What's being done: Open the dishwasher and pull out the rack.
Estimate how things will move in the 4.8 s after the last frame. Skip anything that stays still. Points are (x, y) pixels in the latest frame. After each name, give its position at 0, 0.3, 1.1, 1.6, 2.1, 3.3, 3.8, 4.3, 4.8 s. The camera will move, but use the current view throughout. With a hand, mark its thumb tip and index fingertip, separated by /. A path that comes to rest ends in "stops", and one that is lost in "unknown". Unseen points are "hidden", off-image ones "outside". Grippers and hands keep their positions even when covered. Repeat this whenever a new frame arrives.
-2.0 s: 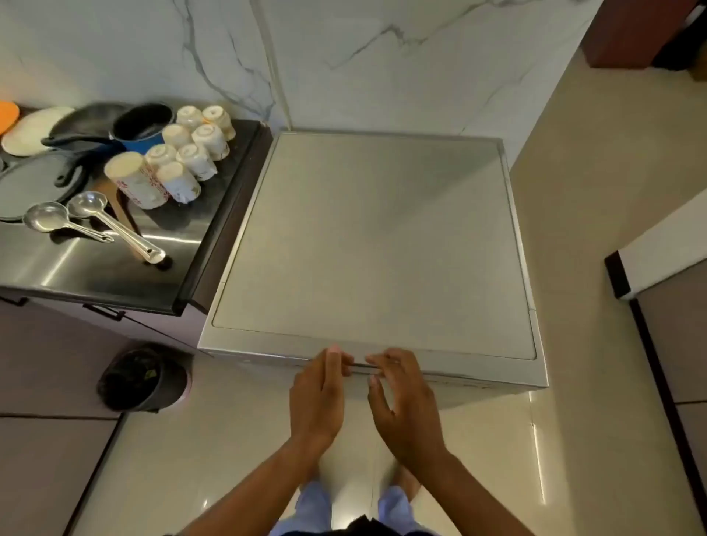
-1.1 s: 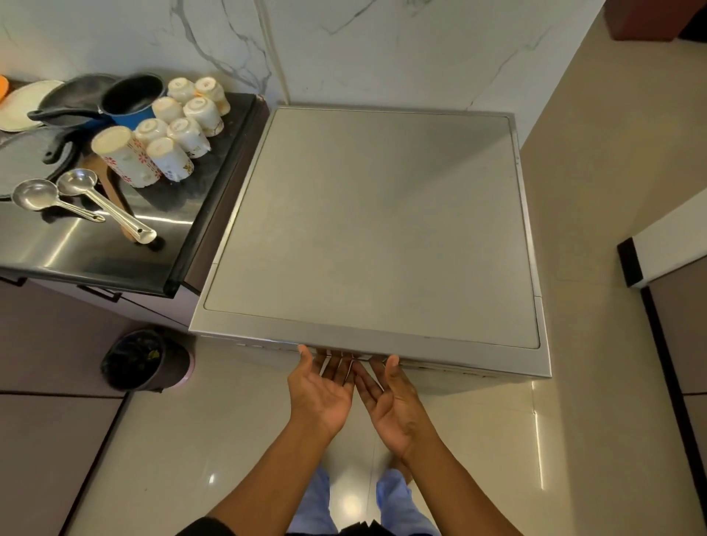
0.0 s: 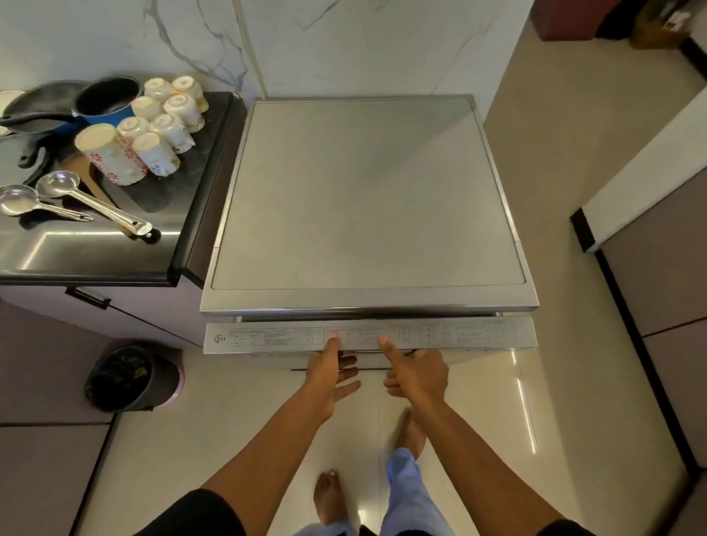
stainless steel dishwasher door: (370, 337) (366, 345) (369, 415) (368, 445) (367, 456) (367, 442) (367, 441) (369, 451) (369, 451)
left hand: (336, 333)/(351, 349) (341, 350)/(311, 331) (343, 474)/(349, 411) (360, 521)/(364, 466) outside/(367, 517) outside/(361, 533) outside/(359, 535) (365, 496)/(356, 461) (317, 342)/(322, 338)
right hand: (382, 333)/(392, 364) (380, 353)/(397, 325) (396, 473)/(383, 402) (377, 504)/(373, 473) outside outside outside (368, 504)/(376, 473) (388, 342)/(388, 341)

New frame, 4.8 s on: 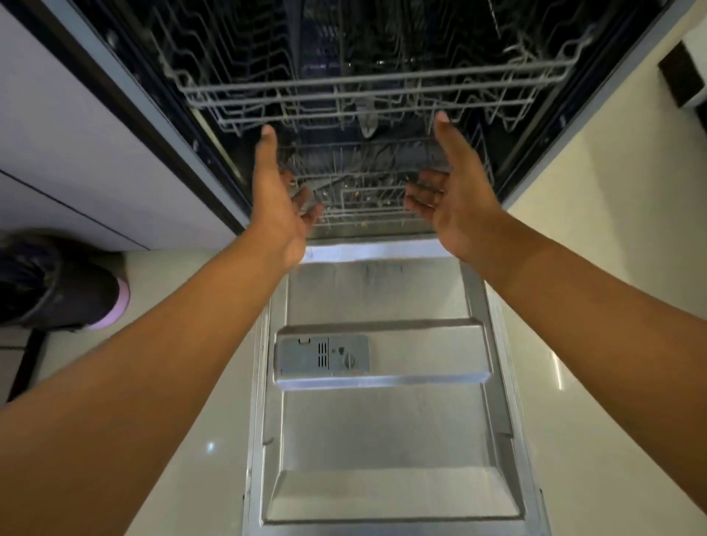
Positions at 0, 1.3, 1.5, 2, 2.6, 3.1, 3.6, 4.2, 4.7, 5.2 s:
gray wire dishwasher rack: (370, 50) (373, 58) (377, 92) (377, 148) (378, 170) (382, 195) (381, 215) (401, 186) stops
left hand: (275, 130)/(293, 147) (267, 149)/(285, 168) (268, 194)/(283, 205) (262, 284)/(268, 295) (253, 340)/(256, 343) (252, 375)/(256, 377) (247, 414)/(249, 420) (249, 414)/(270, 403) outside/(161, 510) unknown
right hand: (430, 119)/(425, 143) (465, 137)/(444, 158) (471, 180)/(456, 192) (489, 274)/(473, 276) (504, 332)/(486, 322) (510, 373)/(499, 362) (511, 416)/(500, 407) (487, 413)/(477, 408) unknown

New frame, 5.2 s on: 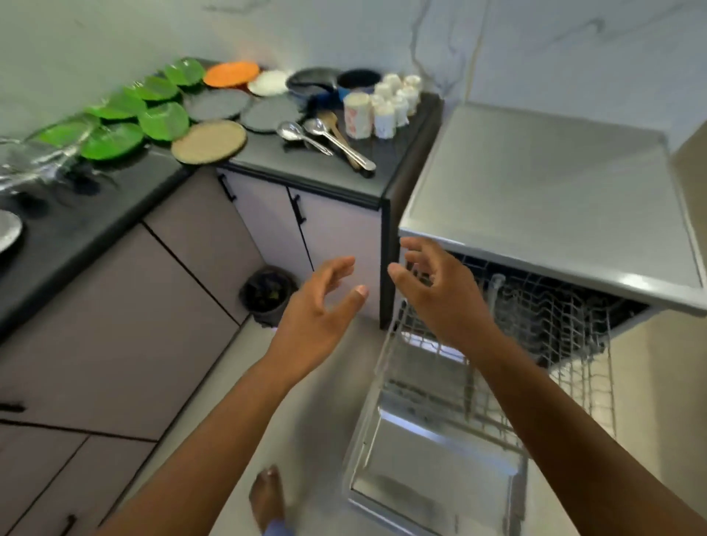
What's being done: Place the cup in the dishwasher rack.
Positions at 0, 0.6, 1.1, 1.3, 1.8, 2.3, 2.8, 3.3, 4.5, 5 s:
small white flat-based cup: (384, 120) (384, 120) (384, 120) (384, 120) (384, 116) (384, 120) (413, 92) (468, 187) hidden (463, 269)
left hand: (364, 286)/(356, 257) (229, 175)/(234, 140) (287, 141)/(287, 112) (316, 124)/(314, 96) (363, 107)/(361, 78) (372, 103)/(375, 79) (410, 88)/(418, 75) (462, 176)/(480, 177) (435, 301)/(438, 285) (430, 306)/(434, 289)
right hand: (391, 263)/(400, 236) (289, 186)/(319, 154) (332, 139)/(353, 119) (355, 123)/(373, 103) (373, 115)/(390, 100) (369, 114)/(385, 101) (398, 94)/(431, 65) (442, 182)/(483, 183) (456, 271)/(476, 264) (453, 276)/(475, 268)

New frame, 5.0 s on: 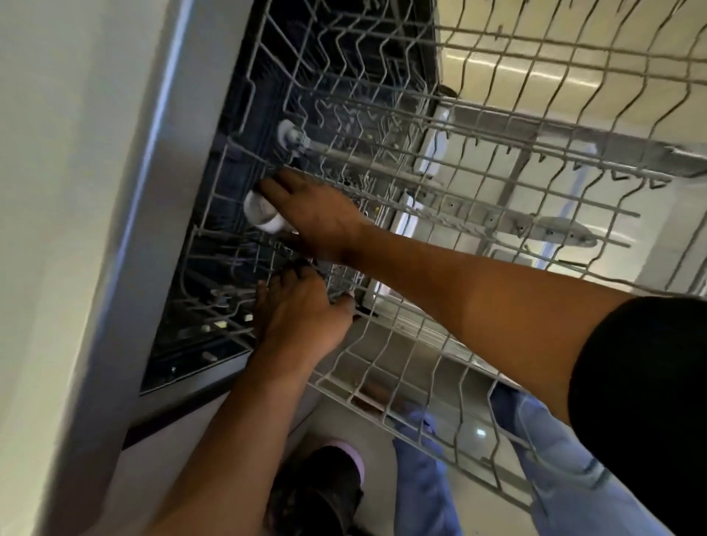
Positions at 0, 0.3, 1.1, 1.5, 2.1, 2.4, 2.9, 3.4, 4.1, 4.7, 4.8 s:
small white footed cup: outside outside outside outside outside outside outside outside hidden (462, 161) (418, 178)
left hand: (350, 292)/(308, 275) (349, 295)/(311, 280) (379, 305)/(331, 241) (417, 404)/(384, 306) unknown
right hand: (280, 233)/(263, 184) (292, 232)/(274, 192) (295, 270)/(285, 200) (85, 381)/(128, 245) unknown

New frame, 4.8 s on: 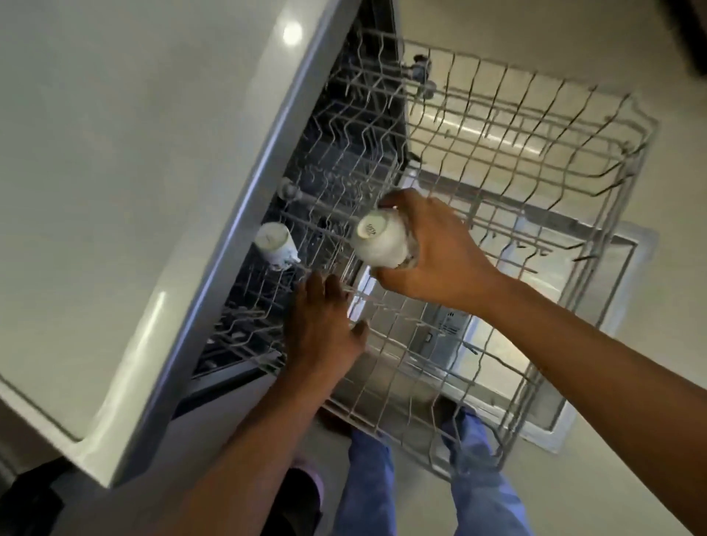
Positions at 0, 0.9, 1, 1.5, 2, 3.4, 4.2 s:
small white footed cup: (383, 238) (316, 265) stops
small white footed cup: outside outside outside outside outside outside (412, 211)
left hand: (369, 317)/(332, 270) (347, 318)/(308, 310) (346, 319)/(302, 303) (362, 338)/(351, 301) unknown
right hand: (372, 272)/(383, 214) (327, 295)/(312, 238) (329, 293)/(317, 238) (343, 267)/(341, 251) unknown

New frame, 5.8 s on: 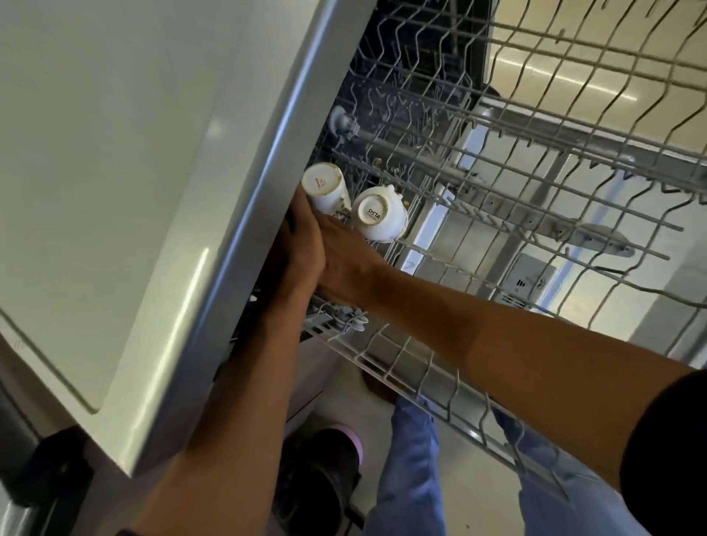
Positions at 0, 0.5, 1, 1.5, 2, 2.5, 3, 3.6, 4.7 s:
small white patterned cup: hidden hidden hidden hidden outside outside hidden hidden (350, 290)
left hand: (286, 178)/(274, 170) (414, 97)/(404, 81) unknown
right hand: (304, 256)/(285, 213) (449, 208)/(433, 183) unknown

